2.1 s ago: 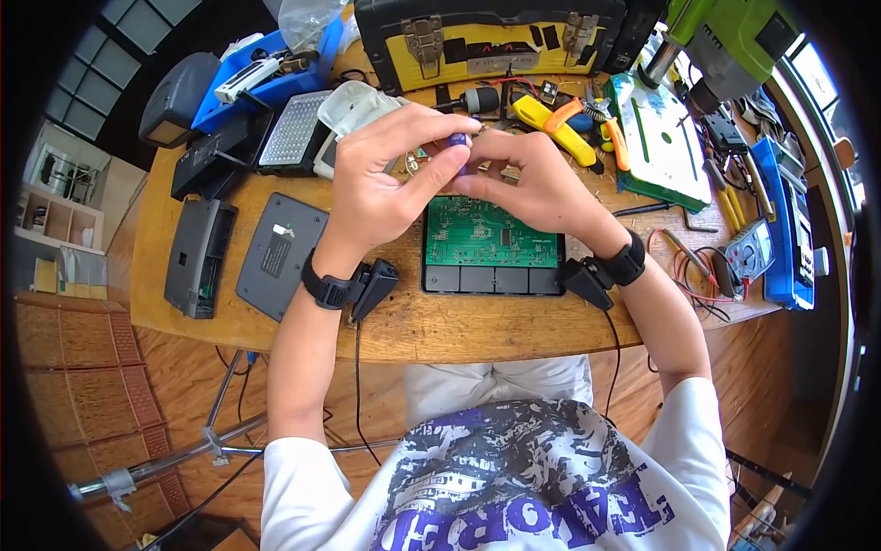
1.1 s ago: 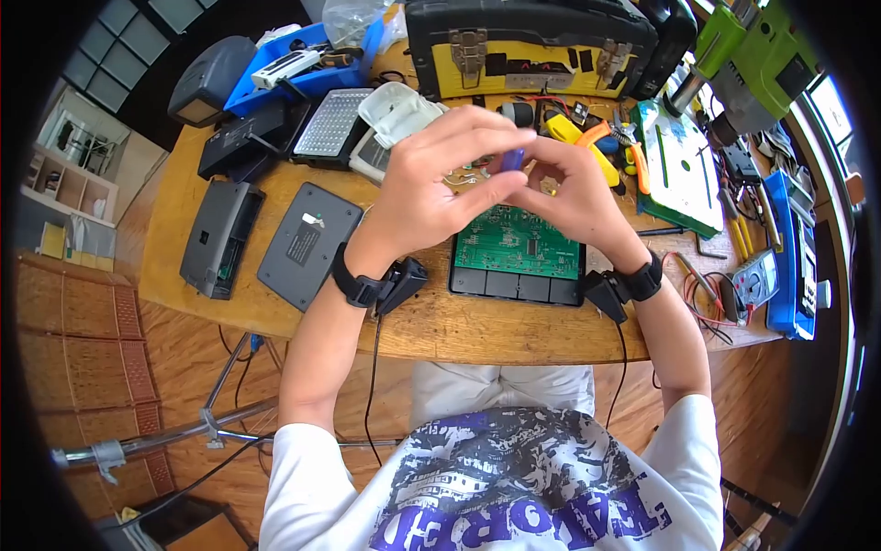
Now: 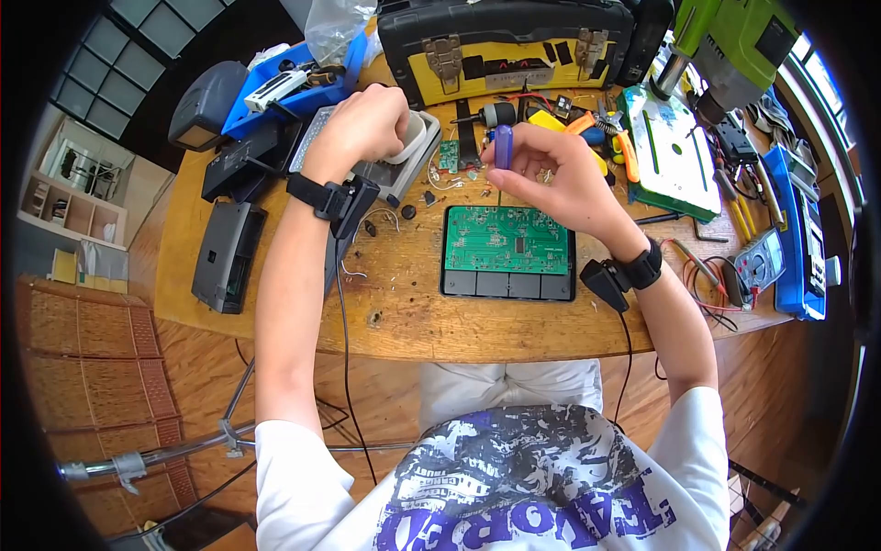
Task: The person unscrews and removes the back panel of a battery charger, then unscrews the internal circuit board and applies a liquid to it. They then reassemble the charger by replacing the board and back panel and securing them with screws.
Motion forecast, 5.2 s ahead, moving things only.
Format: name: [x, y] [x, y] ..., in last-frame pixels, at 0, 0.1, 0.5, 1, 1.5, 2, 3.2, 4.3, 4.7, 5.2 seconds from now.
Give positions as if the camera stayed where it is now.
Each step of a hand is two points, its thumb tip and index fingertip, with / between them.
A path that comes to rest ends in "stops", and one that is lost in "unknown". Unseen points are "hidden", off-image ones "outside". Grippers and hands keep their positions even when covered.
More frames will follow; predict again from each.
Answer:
purple-handled screwdriver with orange collar: [502, 157] [502, 157] [503, 160] [503, 158] [524, 145] [540, 153] [544, 181] [527, 202] [501, 216] [492, 224]
left hand: [386, 144]/[387, 138] [385, 143]/[388, 137] [388, 141]/[393, 136] [402, 132]/[395, 123] [426, 159]/[422, 151] [468, 192]/[468, 184] [481, 248]/[481, 242] [488, 251]/[483, 238] [478, 260]/[473, 240] [477, 262]/[471, 236]
right hand: [491, 177]/[495, 162] [491, 178]/[494, 163] [490, 177]/[494, 163] [493, 176]/[494, 160] [512, 165]/[512, 147] [528, 169]/[532, 149] [528, 194]/[525, 170] [513, 220]/[507, 186] [491, 235]/[492, 208] [486, 246]/[492, 222]

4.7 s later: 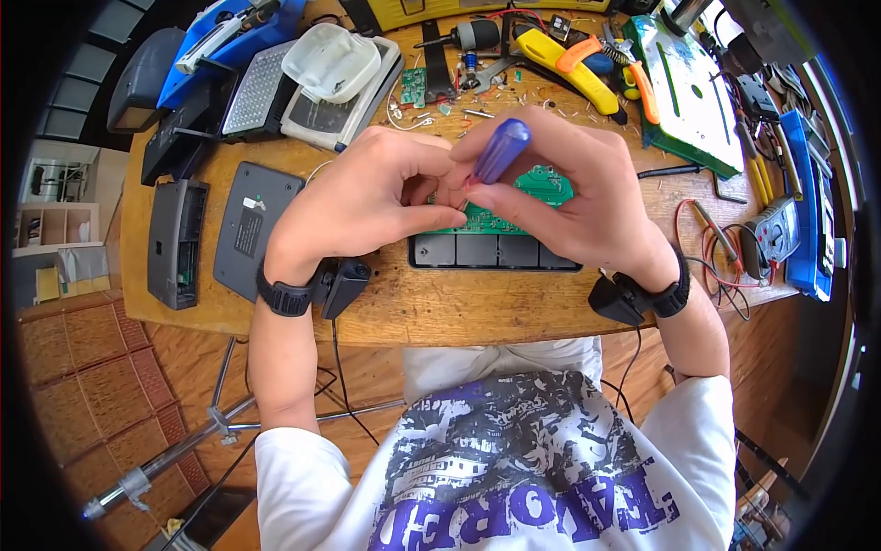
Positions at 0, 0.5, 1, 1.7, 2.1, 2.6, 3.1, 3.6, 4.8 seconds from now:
purple-handled screwdriver with orange collar: [487, 167] [474, 177] [472, 181] [554, 118] [567, 112] [521, 146] [473, 169] [460, 178] [462, 176]
small black screw: hidden hidden hidden [465, 171] [466, 160] [466, 189] hidden hidden hidden
left hand: [457, 223]/[448, 197] [456, 225]/[445, 192] [443, 221]/[439, 198] [460, 187]/[463, 129] [456, 176]/[457, 123] [459, 198]/[469, 162] [450, 225]/[449, 193] [450, 225]/[438, 198] [451, 152]/[457, 99]
right hand: [473, 195]/[474, 154] [467, 209]/[475, 174] [466, 210]/[472, 172] [539, 133]/[525, 81] [560, 125]/[555, 72] [497, 163]/[493, 110] [467, 200]/[460, 144] [457, 212]/[453, 158] [453, 213]/[457, 158]

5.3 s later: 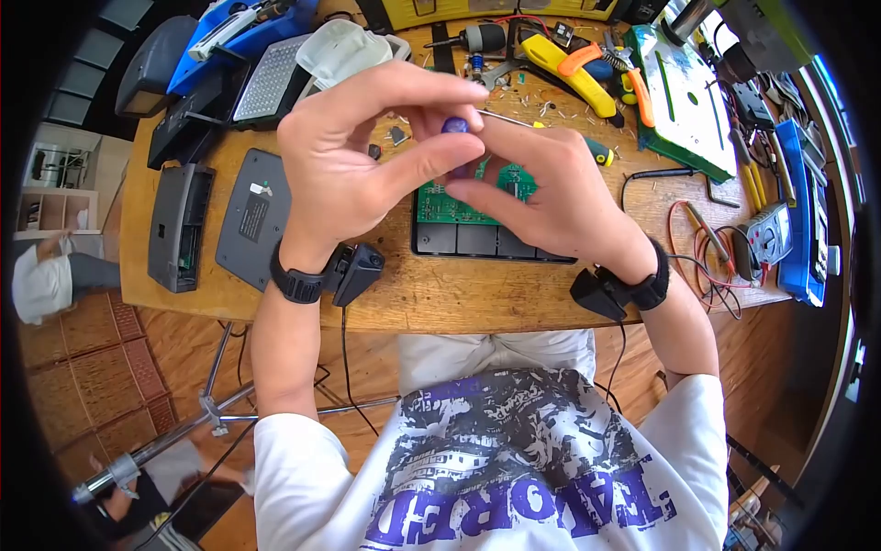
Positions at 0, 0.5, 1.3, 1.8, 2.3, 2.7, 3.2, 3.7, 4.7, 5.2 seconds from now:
purple-handled screwdriver with orange collar: [456, 141] [459, 148] [441, 144] [459, 154] [467, 157] [461, 151] [454, 144] [451, 158] [450, 160] [461, 153]
left hand: [472, 158]/[470, 107] [464, 169]/[476, 127] [452, 155]/[460, 98] [451, 163]/[467, 141] [450, 161]/[475, 139] [452, 164]/[481, 143] [446, 153]/[463, 119] [466, 179]/[470, 138] [446, 171]/[467, 127] [460, 166]/[471, 92]
right hand: [451, 198]/[460, 157] [450, 202]/[467, 162] [450, 203]/[460, 162] [452, 200]/[462, 159] [454, 195]/[463, 149] [456, 191]/[470, 150] [456, 192]/[456, 151] [459, 201]/[447, 164] [470, 191]/[458, 153] [463, 187]/[459, 152]

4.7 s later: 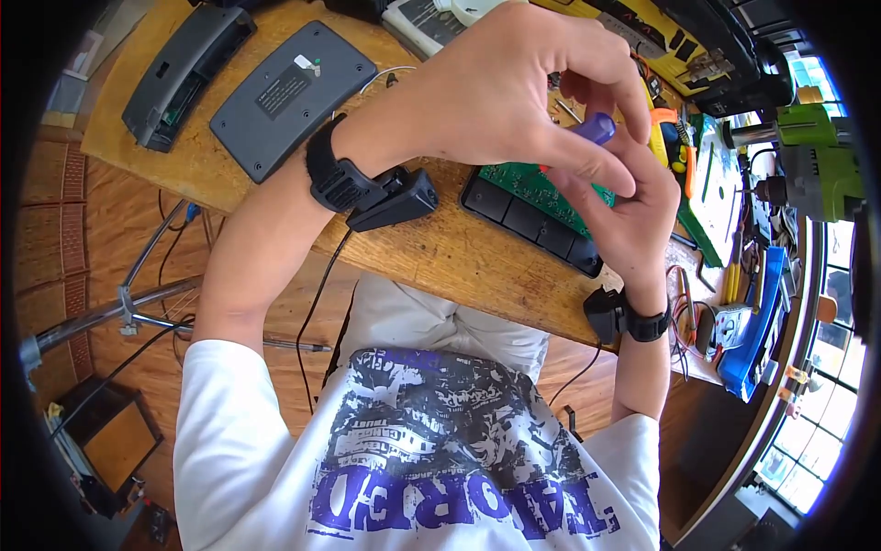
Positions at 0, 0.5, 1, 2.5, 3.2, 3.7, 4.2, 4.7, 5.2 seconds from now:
purple-handled screwdriver with orange collar: [582, 141] [598, 141] [621, 151] [619, 156] [619, 158] [622, 157] [603, 162] [597, 165] [595, 165]
left hand: [613, 152]/[645, 130] [626, 156]/[661, 109] [619, 171]/[647, 149] [529, 173]/[574, 108] [484, 187]/[526, 135] [490, 193]/[524, 136] [489, 192]/[517, 143] stops
right hand: [563, 174]/[568, 136] [559, 167]/[570, 137] [559, 171]/[576, 132] [590, 157]/[597, 135] [584, 163]/[594, 136] [591, 161]/[600, 134] [579, 167]/[583, 136] [574, 172]/[577, 138] [572, 173]/[577, 135]

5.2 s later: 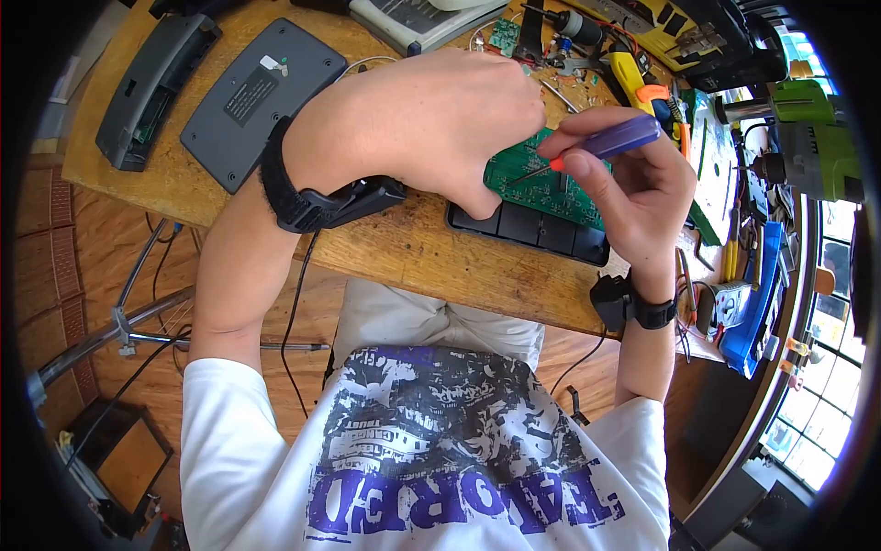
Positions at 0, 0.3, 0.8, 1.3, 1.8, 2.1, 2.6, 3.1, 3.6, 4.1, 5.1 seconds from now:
purple-handled screwdriver with orange collar: [586, 150] [575, 155] [546, 199] [582, 157] [571, 160] [565, 181] [562, 180] [561, 196] [615, 176] [654, 162] [652, 157]
left hand: [472, 183]/[495, 135] [466, 182]/[495, 137] [476, 177]/[513, 127] [518, 198]/[551, 149] [547, 204]/[540, 162] [523, 207]/[559, 180] [512, 136]/[545, 113] [522, 85]/[544, 58] [423, 70]/[467, 10] [457, 227]/[558, 118] outside
right hand: [561, 160]/[565, 118] [549, 164]/[558, 102] [513, 219]/[565, 188] [518, 186]/[609, 160] [548, 162]/[591, 135] [542, 189]/[590, 172] [543, 166]/[581, 157] [542, 203]/[594, 198] [539, 194]/[594, 197] [657, 145]/[668, 152] [658, 144]/[668, 153]

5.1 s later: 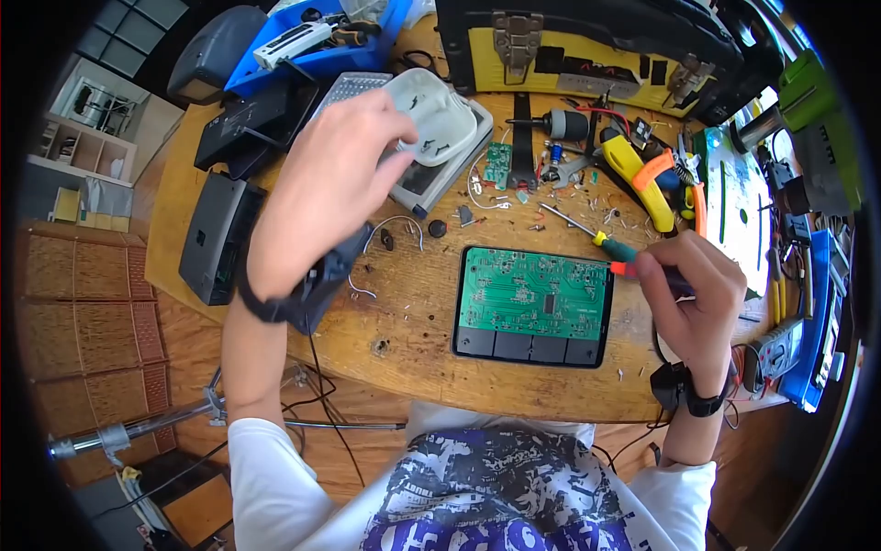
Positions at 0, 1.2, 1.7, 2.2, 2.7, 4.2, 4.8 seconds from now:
purple-handled screwdriver with orange collar: [636, 271] [668, 268] [676, 269] [673, 272] [668, 273] [648, 287] [651, 292]
small black screw: hidden hidden [570, 243] [578, 255] [578, 259] hidden hidden
left hand: [408, 160]/[412, 135] [564, 245]/[572, 218] [564, 248]/[562, 232] [569, 260]/[566, 246] [568, 265]/[569, 248] [577, 285]/[598, 260] [577, 281]/[619, 258]
right hand: [641, 255]/[653, 261] [661, 249]/[675, 255] [687, 245]/[685, 256] [687, 243]/[684, 256] [678, 248]/[680, 257] [636, 277]/[655, 272] [639, 280]/[658, 285]

